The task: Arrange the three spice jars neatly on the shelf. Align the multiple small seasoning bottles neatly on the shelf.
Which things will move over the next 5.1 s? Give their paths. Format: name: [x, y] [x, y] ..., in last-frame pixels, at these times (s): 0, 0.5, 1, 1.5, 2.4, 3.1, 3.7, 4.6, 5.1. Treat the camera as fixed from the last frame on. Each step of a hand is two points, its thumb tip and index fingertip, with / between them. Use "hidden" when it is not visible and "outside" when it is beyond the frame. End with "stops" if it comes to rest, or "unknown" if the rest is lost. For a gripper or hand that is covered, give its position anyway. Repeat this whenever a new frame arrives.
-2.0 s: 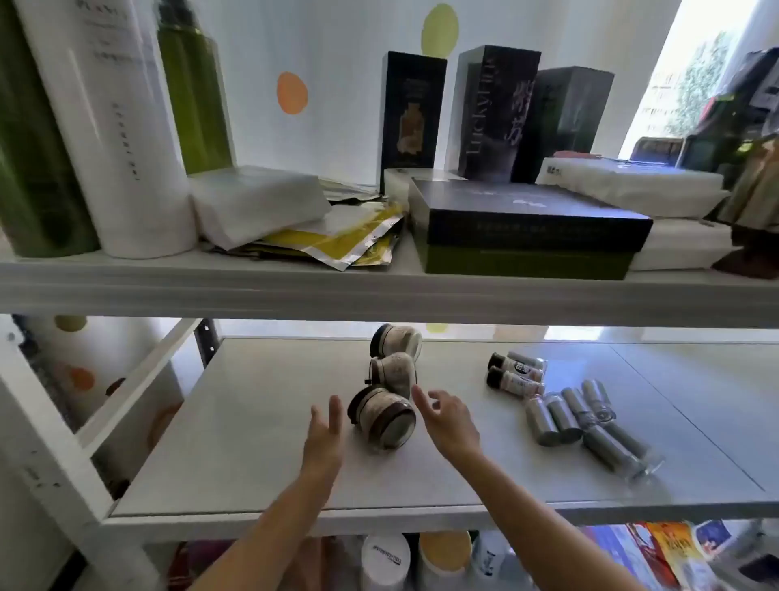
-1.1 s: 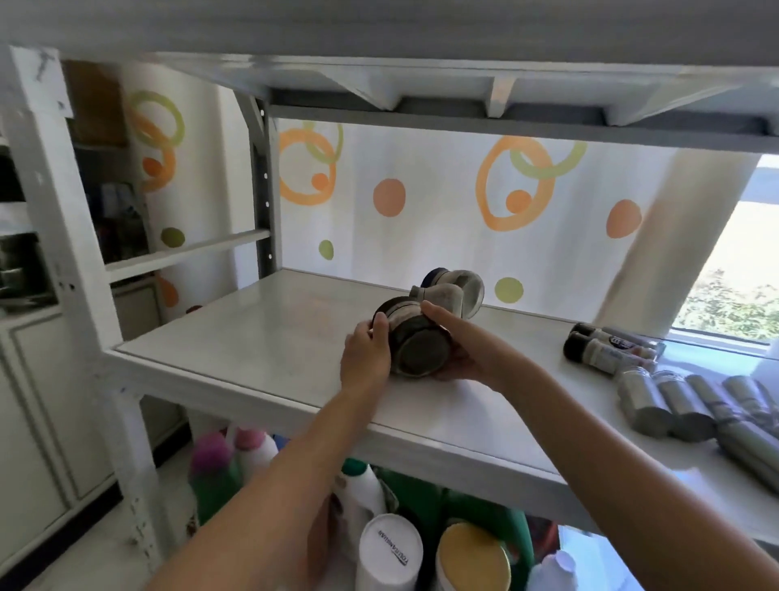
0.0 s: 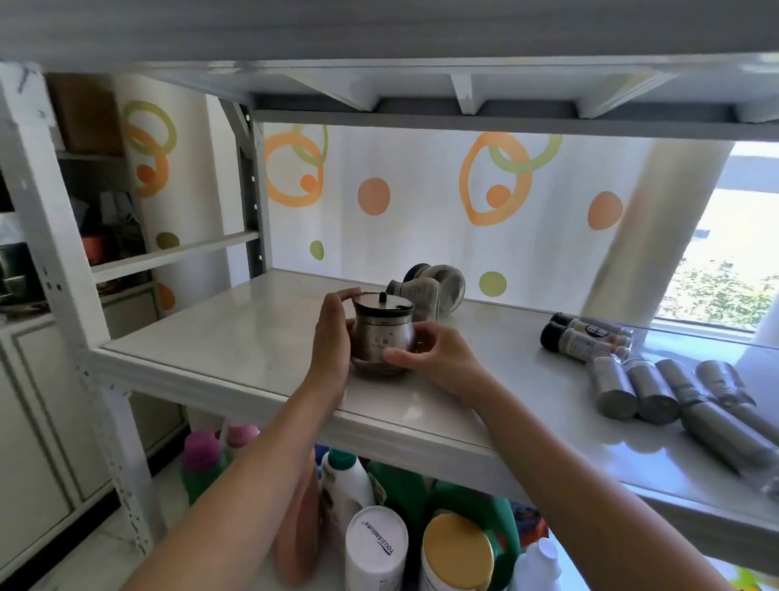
steel spice jar with black-rimmed lid: [417, 296] [417, 296] [420, 299] [446, 309] [446, 318] stops
steel shaker with glass base: [612, 386] [612, 386] [612, 386] [612, 386] hidden hidden hidden [625, 402] [587, 375]
left hand: [332, 290]/[361, 289] [303, 286]/[340, 290] [358, 265]/[399, 286] [401, 261]/[431, 272] [384, 263]/[405, 278] [395, 252]/[424, 262] [424, 205]/[439, 224] [602, 374]/[589, 395] [584, 368]/[570, 384]
right hand: [380, 356]/[392, 338] [408, 322]/[423, 307] [427, 309]/[435, 278] [456, 338]/[462, 291] [448, 256]/[461, 274] [456, 294]/[462, 276] [482, 305]/[491, 284] [604, 389]/[627, 396] [572, 386]/[593, 390]

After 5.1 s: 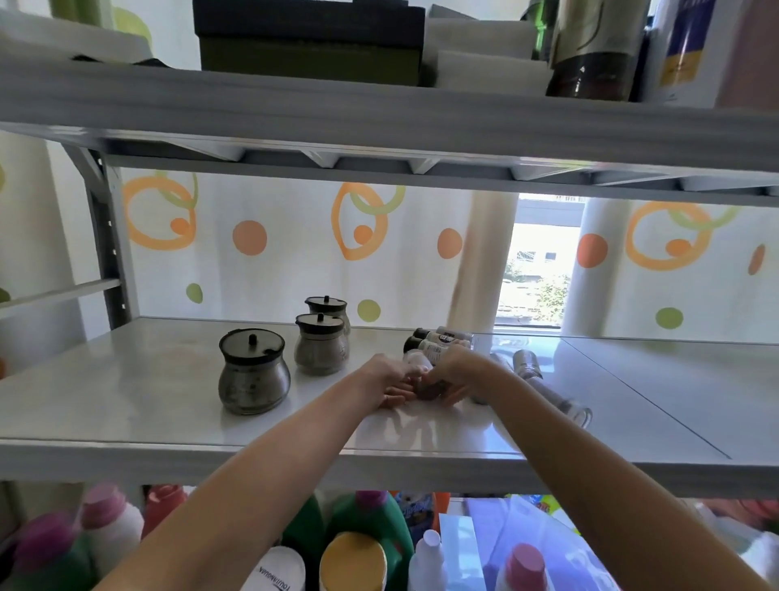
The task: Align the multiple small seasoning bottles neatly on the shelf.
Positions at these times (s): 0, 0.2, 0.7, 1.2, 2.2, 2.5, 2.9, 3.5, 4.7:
steel shaker with glass base: [421, 372] [405, 359] [386, 351] [389, 338] [381, 351] [386, 347] stops
steel shaker with glass base: [477, 378] [477, 378] [477, 378] [477, 378] [477, 378] [469, 378] [459, 379] [450, 353] [369, 366]
left hand: [429, 369]/[418, 383] [412, 374]/[401, 372] [393, 371]/[380, 356] [381, 342]/[370, 333] [390, 371]/[377, 362] [409, 368]/[412, 350] [455, 382]/[476, 350] [461, 367]/[455, 349] [426, 384]/[420, 365]
right hand: [422, 385]/[436, 386] [401, 381]/[413, 378] [382, 377]/[396, 366] [404, 334]/[408, 328] [384, 354]/[399, 318] [446, 375]/[461, 349] [464, 381]/[476, 363] [464, 342]/[487, 328] [517, 369]/[524, 370]

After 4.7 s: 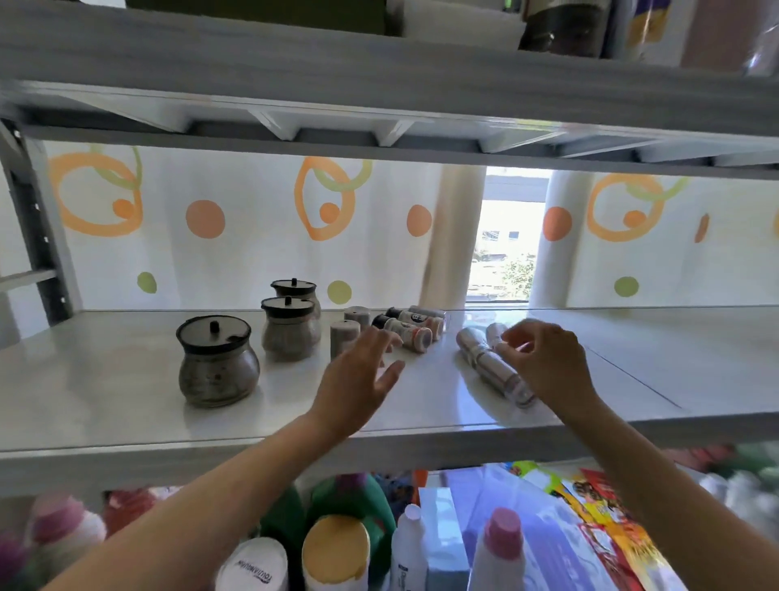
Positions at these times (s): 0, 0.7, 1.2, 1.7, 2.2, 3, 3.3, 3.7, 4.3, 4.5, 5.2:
steel shaker with glass base: [503, 377] [473, 366] [394, 360] [407, 346] stops
steel shaker with glass base: [533, 374] [533, 374] [533, 374] [533, 374] [545, 371] [566, 366] [567, 354] stops
left hand: [403, 362]/[397, 343] [472, 359]/[454, 355] [399, 375]/[391, 330] [405, 369]/[404, 336] [398, 349]/[396, 329] [554, 388]/[553, 371] [556, 369]/[555, 365] [450, 324]/[446, 336] [460, 332]/[459, 341] [464, 332]/[453, 332] [469, 339]/[455, 326]
right hand: [493, 341]/[499, 342] [464, 390]/[486, 376] [386, 390]/[390, 366] [393, 371]/[405, 356] [467, 348]/[469, 333] [561, 402]/[557, 384] [556, 389]/[559, 370] [516, 321]/[510, 312] [473, 335]/[486, 328] [470, 343]/[484, 339] [469, 341]/[485, 340]

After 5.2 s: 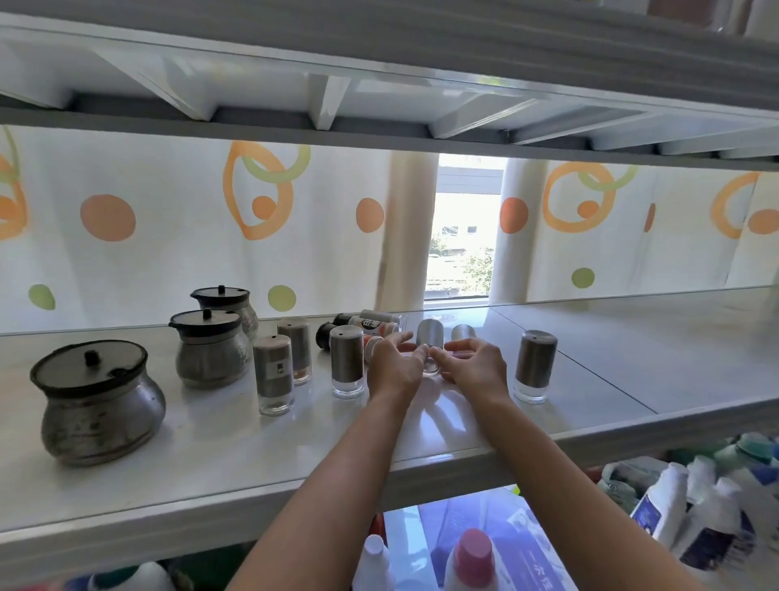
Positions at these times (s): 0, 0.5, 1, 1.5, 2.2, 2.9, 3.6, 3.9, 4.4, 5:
steel shaker with glass base: [463, 334] [463, 334] hidden hidden [462, 338] [467, 340] [466, 370] stops
black-capped seasoning bottle: [329, 338] [329, 338] [329, 338] [329, 338] [329, 338] [329, 338] [329, 338] [323, 325] [321, 320] [299, 310]
left hand: [426, 347]/[410, 332] [429, 368]/[422, 339] [466, 329]/[464, 314] [455, 322]/[481, 346] [448, 323]/[476, 356] [452, 328]/[466, 350] [327, 260]/[331, 264] [324, 314]/[312, 323] [319, 309]/[321, 318] [322, 266]/[316, 265]
right hand: [425, 350]/[444, 347] [428, 366]/[446, 338] [462, 335]/[460, 329] [461, 340]/[470, 343] [460, 341]/[471, 338] [453, 351]/[469, 351] [399, 257]/[400, 244] [354, 333]/[361, 328] [346, 331]/[354, 329] [314, 330]/[322, 297]

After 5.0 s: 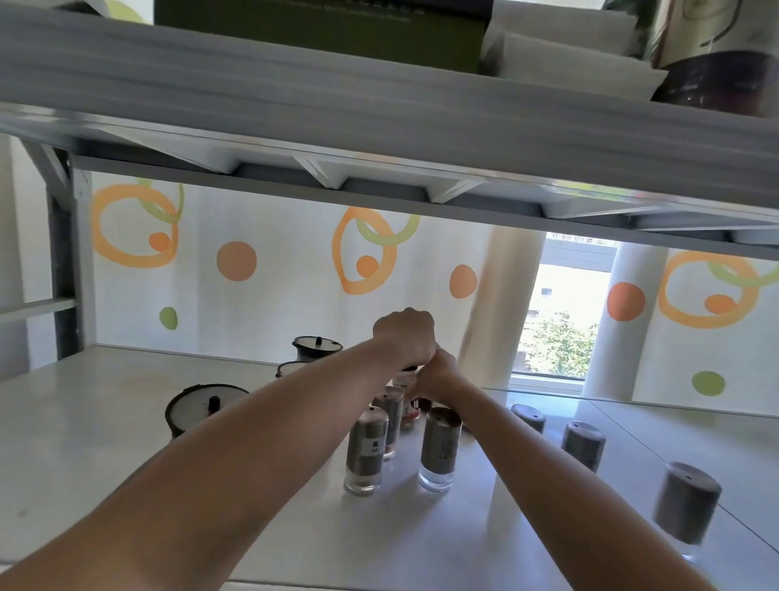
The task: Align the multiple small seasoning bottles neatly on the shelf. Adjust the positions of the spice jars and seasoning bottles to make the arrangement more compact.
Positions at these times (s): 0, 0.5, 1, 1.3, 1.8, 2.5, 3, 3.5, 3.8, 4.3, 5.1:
black-capped seasoning bottle: [461, 410] [461, 410] [450, 407] [446, 407] [452, 389] [457, 384] stops
slim gray-topped seasoning bottle: [476, 401] [476, 401] [476, 401] [476, 401] [476, 401] [476, 401] [484, 404] [486, 405] [488, 389] [501, 396] [497, 392]
left hand: [423, 337]/[415, 334] [416, 340]/[412, 339] [443, 326]/[420, 336] [458, 346]/[420, 359] [466, 323]/[440, 349] [481, 318]/[463, 355] [483, 334]/[458, 353] [477, 339]/[453, 366] [486, 323]/[485, 350] [525, 340]/[512, 363] [237, 315]/[238, 315]
right hand: [403, 400]/[413, 365] [436, 384]/[438, 377] [451, 415]/[461, 403] [447, 418]/[459, 405] [444, 410]/[457, 388] [482, 383]/[489, 374] [468, 410]/[479, 394] [468, 409]/[477, 396] [480, 399]/[487, 390] [493, 409]/[497, 380] [289, 315]/[302, 325]

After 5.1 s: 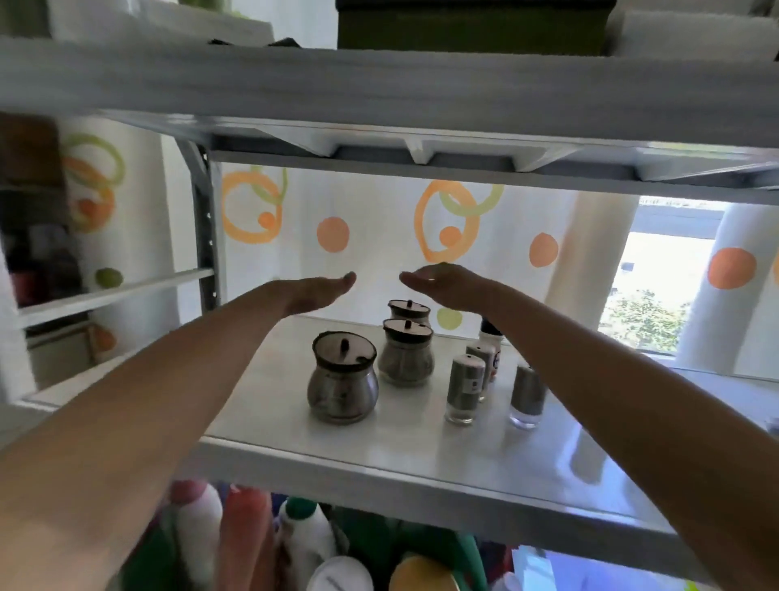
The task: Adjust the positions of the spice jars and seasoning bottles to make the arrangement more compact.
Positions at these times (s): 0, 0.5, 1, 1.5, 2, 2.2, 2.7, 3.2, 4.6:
left hand: [354, 277]/[349, 279] [292, 325]/[338, 343] [303, 316]/[348, 328] [343, 310]/[387, 333] [346, 310]/[386, 332] [344, 310]/[383, 333] [344, 309]/[379, 334] [347, 302]/[372, 317] [353, 304]/[385, 321]
right hand: [399, 276]/[404, 287] [334, 346]/[336, 343] [363, 300]/[369, 307] [400, 325]/[401, 322] [397, 326]/[400, 323] [384, 324]/[394, 321] [387, 313]/[397, 319] [419, 289]/[423, 291] [416, 300]/[405, 298]

